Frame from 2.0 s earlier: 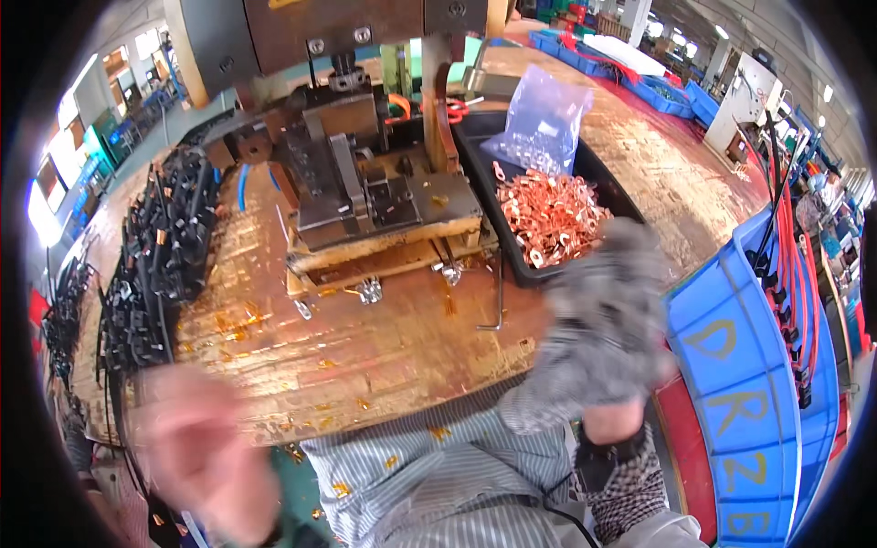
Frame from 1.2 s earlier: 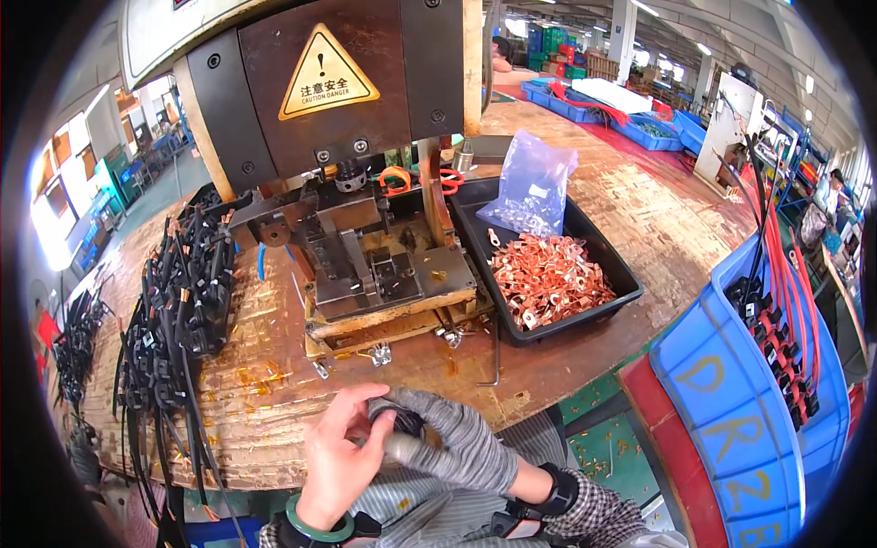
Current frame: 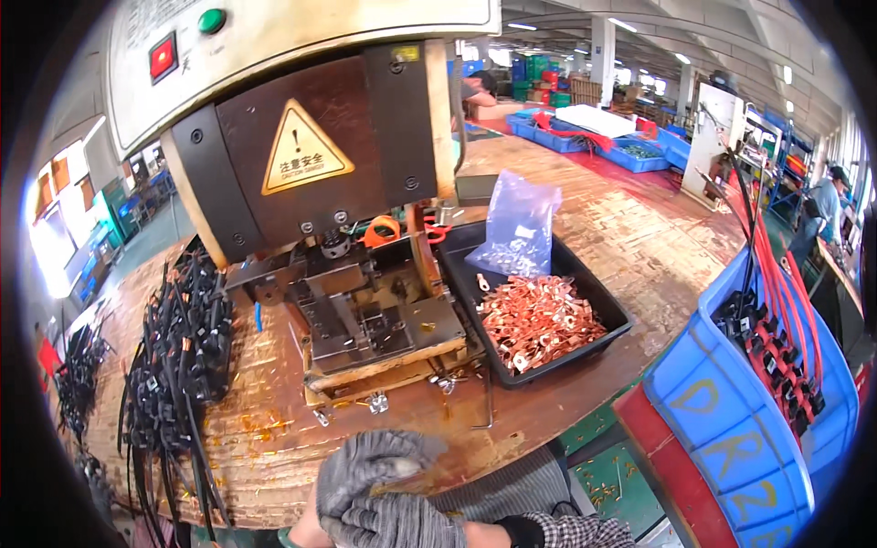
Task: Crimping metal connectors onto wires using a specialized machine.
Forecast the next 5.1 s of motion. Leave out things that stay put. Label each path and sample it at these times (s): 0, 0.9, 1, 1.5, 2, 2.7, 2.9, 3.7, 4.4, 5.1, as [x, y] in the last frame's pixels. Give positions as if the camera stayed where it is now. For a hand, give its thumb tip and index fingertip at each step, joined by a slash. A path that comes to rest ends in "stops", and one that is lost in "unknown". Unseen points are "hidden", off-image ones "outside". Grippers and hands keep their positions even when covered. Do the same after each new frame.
translucent purple plastic bag: [517, 226] [517, 226] [517, 226] [528, 223] [535, 172] [523, 462] [529, 478] [443, 403] [446, 395] [438, 381]
bunch of silver terminal lugs: [511, 258] [511, 258] [511, 258] [521, 254] [534, 208] [493, 525] [518, 532] [475, 464] [450, 417] [410, 422]
left hand: [396, 481]/[408, 459] [403, 490]/[364, 402] [413, 500]/[367, 404] [315, 487]/[286, 454] [318, 496]/[292, 466] [461, 476]/[431, 400] [482, 495]/[472, 462] [376, 443]/[389, 422] [386, 442]/[377, 432] [387, 430]/[377, 422]
right hand: outside/[335, 527] outside outside [556, 234]/[570, 241] [564, 187]/[569, 188] [512, 455]/[472, 459] [518, 473]/[469, 471] [582, 400]/[573, 388] [530, 426]/[529, 414] [549, 397]/[553, 378]

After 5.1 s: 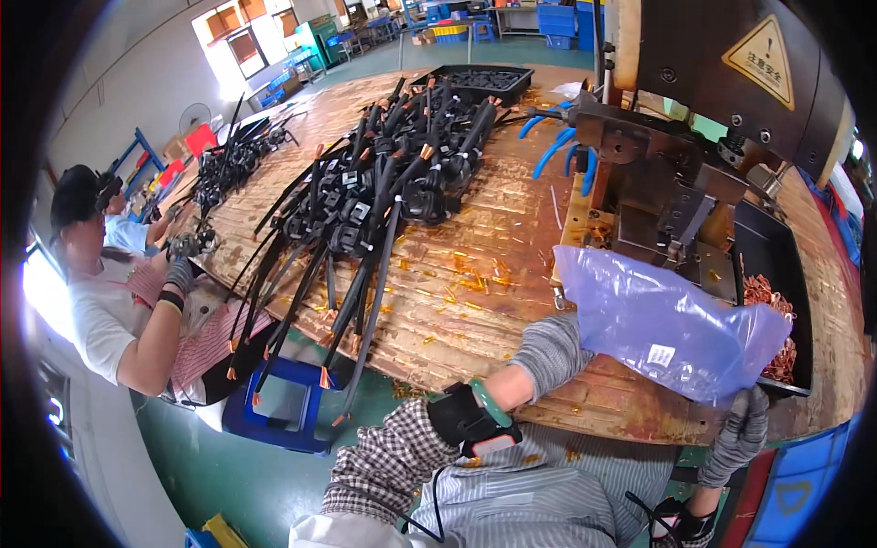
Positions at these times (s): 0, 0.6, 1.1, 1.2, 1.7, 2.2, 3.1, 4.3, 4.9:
translucent purple plastic bag: [665, 326] [663, 304] [706, 312] [719, 299] [820, 348] [814, 309] stops
bunch of silver terminal lugs: [622, 350] [594, 333] [609, 332] stops
left hand: [598, 345]/[589, 331] [585, 344]/[573, 326] [554, 352]/[562, 321] [557, 359]/[567, 324] [575, 378]/[592, 331] [593, 370]/[613, 326] [505, 470]/[514, 456] [374, 416]/[385, 397] [425, 425]/[425, 412]
right hand: [734, 403]/[747, 389] [761, 347]/[767, 332] [793, 356]/[802, 349] [797, 364]/[806, 358] [797, 430]/[797, 424] [730, 438]/[731, 428] [566, 442]/[564, 425] [635, 497]/[634, 493] [649, 516]/[646, 514]

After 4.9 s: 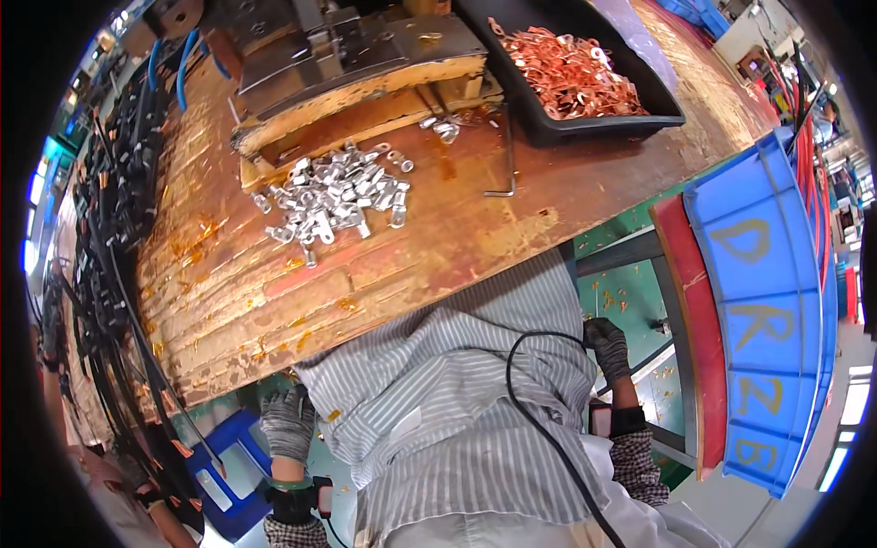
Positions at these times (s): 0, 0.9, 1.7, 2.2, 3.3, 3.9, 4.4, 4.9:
black cable with black block: hidden hidden hidden hidden hidden [129, 224] [144, 265] [213, 392]
left hand: [307, 402]/[297, 390] [308, 408]/[302, 401] [292, 412]/[287, 403] [293, 406]/[290, 393] [291, 407]/[280, 391] [138, 228]/[139, 204] [133, 267]/[138, 258] [216, 389]/[219, 353]
right hand: [588, 327]/[584, 325] [590, 322]/[588, 321] [577, 317]/[577, 315] [539, 365]/[546, 337] [365, 381]/[355, 362] [325, 306]/[296, 303] [289, 275]/[268, 265] [351, 369]/[328, 322]

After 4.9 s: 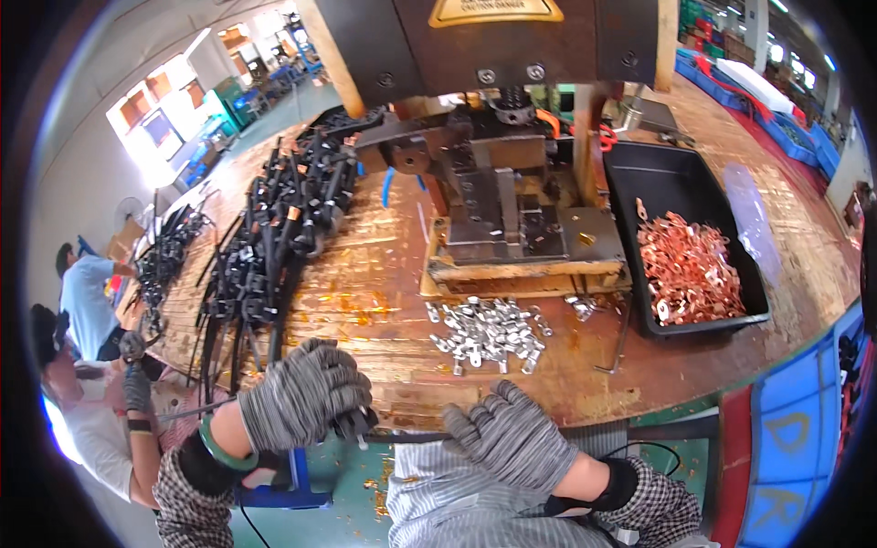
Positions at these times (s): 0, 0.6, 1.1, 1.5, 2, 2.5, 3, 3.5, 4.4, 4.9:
black cable with black block: [349, 419] [373, 356] [377, 351] [368, 351] stops
silver terminal lug: hidden hidden hidden hidden hidden [512, 348] [498, 348] [503, 359] [497, 374] [495, 373]
left hand: [351, 418]/[370, 399] [471, 439]/[487, 381] [492, 407]/[494, 371] [487, 379]/[490, 357] [482, 352]/[486, 333] [473, 346]/[478, 330] [473, 354]/[477, 337] [482, 366]/[489, 346] [482, 383]/[493, 353] [413, 410]/[370, 390]
right hand: [455, 450]/[455, 414] [457, 425]/[467, 410] [490, 387]/[483, 383] [556, 318]/[568, 313] [556, 312]/[561, 306] [525, 358]/[521, 348] [511, 357]/[509, 346] [518, 363]/[513, 355] [512, 381]/[508, 364] [508, 374]/[503, 367]

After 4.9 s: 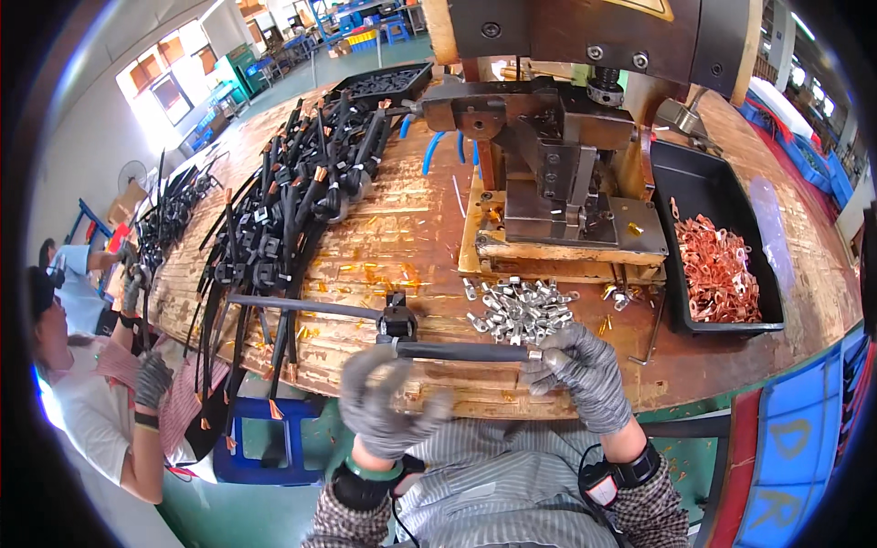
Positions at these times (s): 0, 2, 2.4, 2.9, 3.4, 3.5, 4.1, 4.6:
black cable with black block: [397, 326] [424, 233] [431, 232] [391, 244] [372, 268] [359, 303] [438, 463] hidden
silver terminal lug: [534, 355] [555, 211] [565, 207] [520, 216] [548, 244] [549, 300] hidden hidden
left hand: [450, 392]/[408, 368] [408, 241]/[383, 218] [409, 241]/[383, 214] [408, 243]/[383, 218] [398, 269]/[361, 229] [384, 306]/[345, 250] [418, 471]/[432, 438] [301, 314]/[303, 305]
right hand: [549, 357]/[542, 349] [572, 212]/[573, 203] [581, 206]/[583, 198] [645, 182]/[645, 173] [675, 189]/[673, 185] [677, 205]/[677, 198] [537, 449]/[548, 407] [515, 439]/[523, 424]

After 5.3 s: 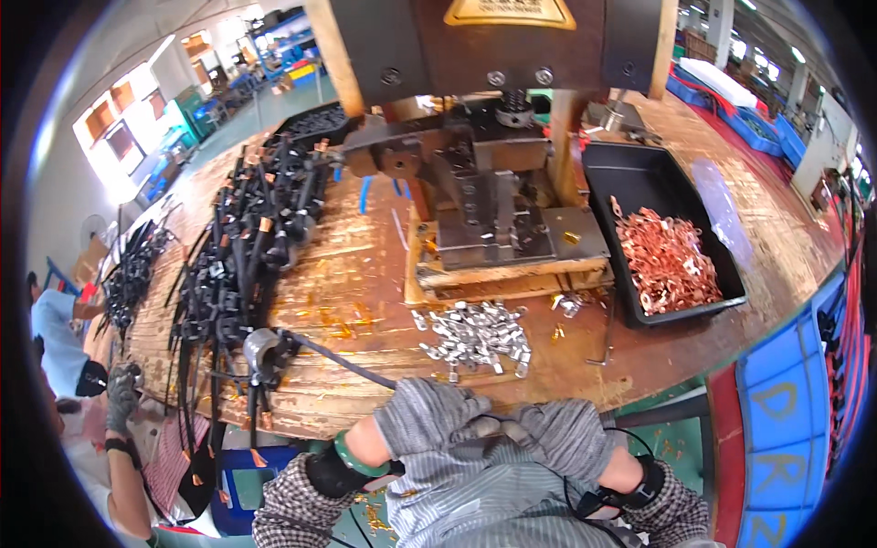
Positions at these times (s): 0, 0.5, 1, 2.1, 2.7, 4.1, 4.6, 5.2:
black cable with ring clamp: [267, 353] [280, 345] [270, 336] [272, 340] [276, 333] [402, 244] [382, 254] [373, 269]
copper ring terminal: hidden hidden hidden [513, 352] [509, 313] [507, 227] [482, 237] [493, 254]
left hand: [491, 432]/[478, 411] [503, 392]/[512, 376] [500, 361]/[506, 337] [491, 356]/[497, 344] [415, 329]/[409, 329] [389, 258]/[376, 265] [389, 261]/[376, 266] [394, 275]/[380, 280]
right hand: [508, 434]/[526, 427] [515, 396]/[534, 398] [651, 262]/[650, 255] [536, 356]/[535, 341] [525, 319]/[521, 306] [521, 221]/[516, 215] [567, 192]/[560, 191] [615, 194]/[606, 192]

